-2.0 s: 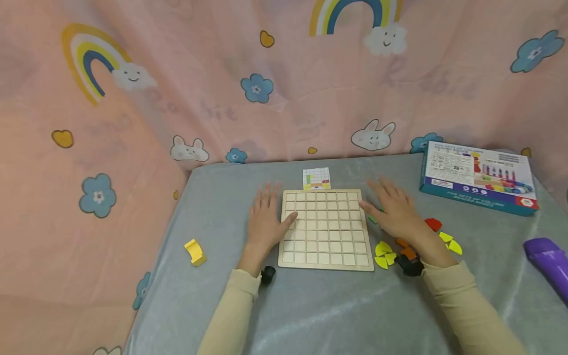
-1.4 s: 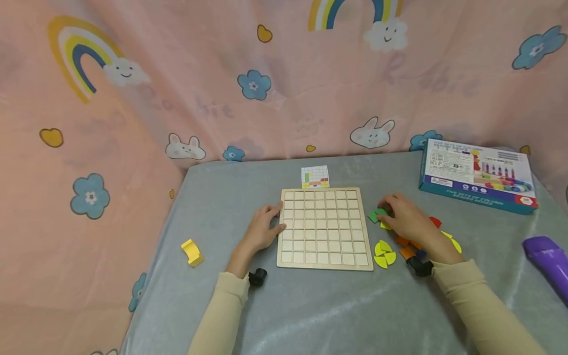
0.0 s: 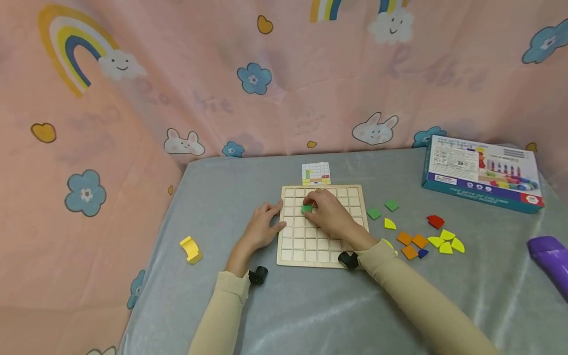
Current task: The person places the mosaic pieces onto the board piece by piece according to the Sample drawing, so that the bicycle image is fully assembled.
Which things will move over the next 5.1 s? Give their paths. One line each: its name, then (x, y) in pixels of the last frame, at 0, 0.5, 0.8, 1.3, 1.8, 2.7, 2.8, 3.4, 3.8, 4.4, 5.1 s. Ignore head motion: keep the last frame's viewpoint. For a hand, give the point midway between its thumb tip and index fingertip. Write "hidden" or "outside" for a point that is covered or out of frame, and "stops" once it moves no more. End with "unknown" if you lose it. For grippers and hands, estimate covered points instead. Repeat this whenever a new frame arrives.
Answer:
green square tile: (374, 214) (374, 214) (374, 214) (374, 213) (374, 212) (323, 215) (317, 218) (300, 221) stops
right hand: (311, 209) (305, 211) (305, 213) (353, 207) (378, 213) (331, 213) (324, 216) (307, 218) (319, 215) (381, 203) (399, 206)

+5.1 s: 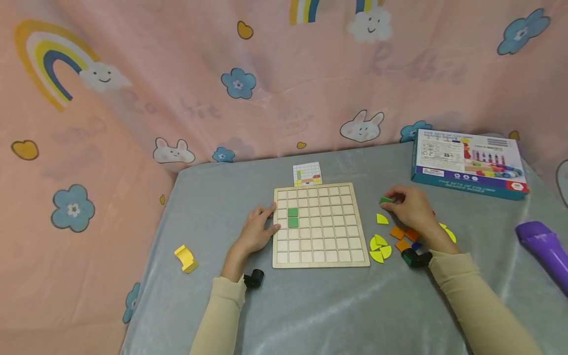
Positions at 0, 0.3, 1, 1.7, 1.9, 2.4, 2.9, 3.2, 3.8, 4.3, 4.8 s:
green square tile: (387, 199) (374, 197) (308, 225) (293, 234) stops
yellow quarter-circle tile: (382, 219) (382, 219) (382, 219) (382, 219) (382, 219) (381, 219) (380, 218) (370, 215) (324, 206) (305, 211) (302, 212)
right hand: (389, 201) (376, 199) (315, 224) (301, 231) (303, 231) (352, 214) (386, 218) (377, 215) (333, 205) (313, 209) (310, 212)

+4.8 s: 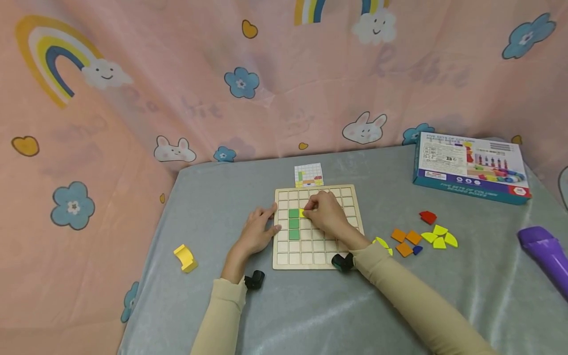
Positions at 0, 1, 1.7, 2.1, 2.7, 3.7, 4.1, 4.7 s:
yellow quarter-circle tile: (382, 242) hidden (380, 242) (371, 237) (322, 232) (283, 246) stops
right hand: (312, 213) (354, 222) (385, 242) (374, 237) (325, 231) (291, 243) (289, 244) (324, 236)

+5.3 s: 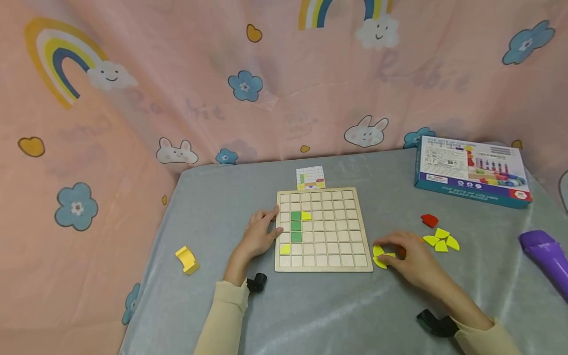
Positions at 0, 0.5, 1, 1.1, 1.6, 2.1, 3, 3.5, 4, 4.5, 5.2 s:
yellow quarter-circle tile: (390, 256) (393, 261) (359, 255) (345, 255) (298, 254) (285, 260) stops
yellow quarter-circle tile: (377, 250) (377, 250) (377, 250) (377, 250) (377, 250) (377, 250) (377, 250) (378, 249) (373, 245) (368, 242) (315, 245)
right hand: (380, 251) (388, 259) (359, 255) (348, 256) (303, 255) (292, 258) (329, 260) (379, 247) (379, 251) (370, 241) (320, 242)

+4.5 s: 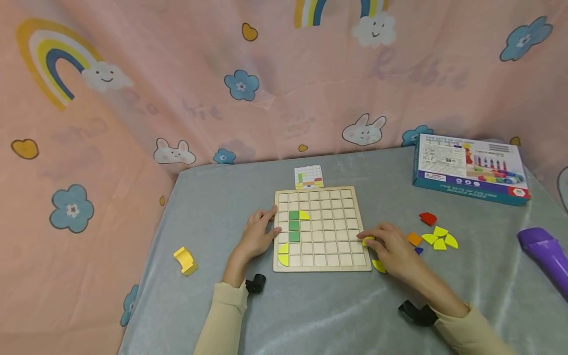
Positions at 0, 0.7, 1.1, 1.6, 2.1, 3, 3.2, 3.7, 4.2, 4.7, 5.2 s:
yellow quarter-circle tile: (367, 241) (313, 244) (304, 241) (293, 246) stops
yellow quarter-circle tile: (379, 266) (379, 266) (379, 266) (379, 266) (379, 266) (379, 266) (379, 266) (378, 264) (377, 266) (362, 259) (327, 253)
right hand: (368, 240) (318, 241) (305, 244) (302, 245) (304, 249) (353, 246) (374, 249) (384, 265) (383, 267) (363, 256) (331, 250)

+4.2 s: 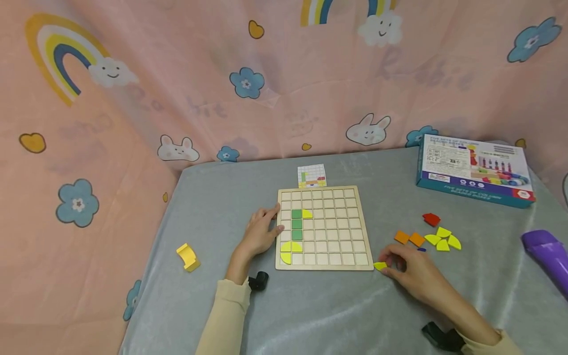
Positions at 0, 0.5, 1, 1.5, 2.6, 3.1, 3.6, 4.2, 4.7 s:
yellow quarter-circle tile: (380, 265) (365, 258) (329, 252) (302, 257) (295, 259) stops
orange square tile: (402, 237) (402, 237) (402, 237) (402, 237) (402, 237) (402, 237) (401, 237) (401, 236) (386, 235)
right hand: (386, 267) (366, 255) (334, 249) (310, 252) (307, 254) (358, 241) (405, 235) (407, 238) (389, 236)

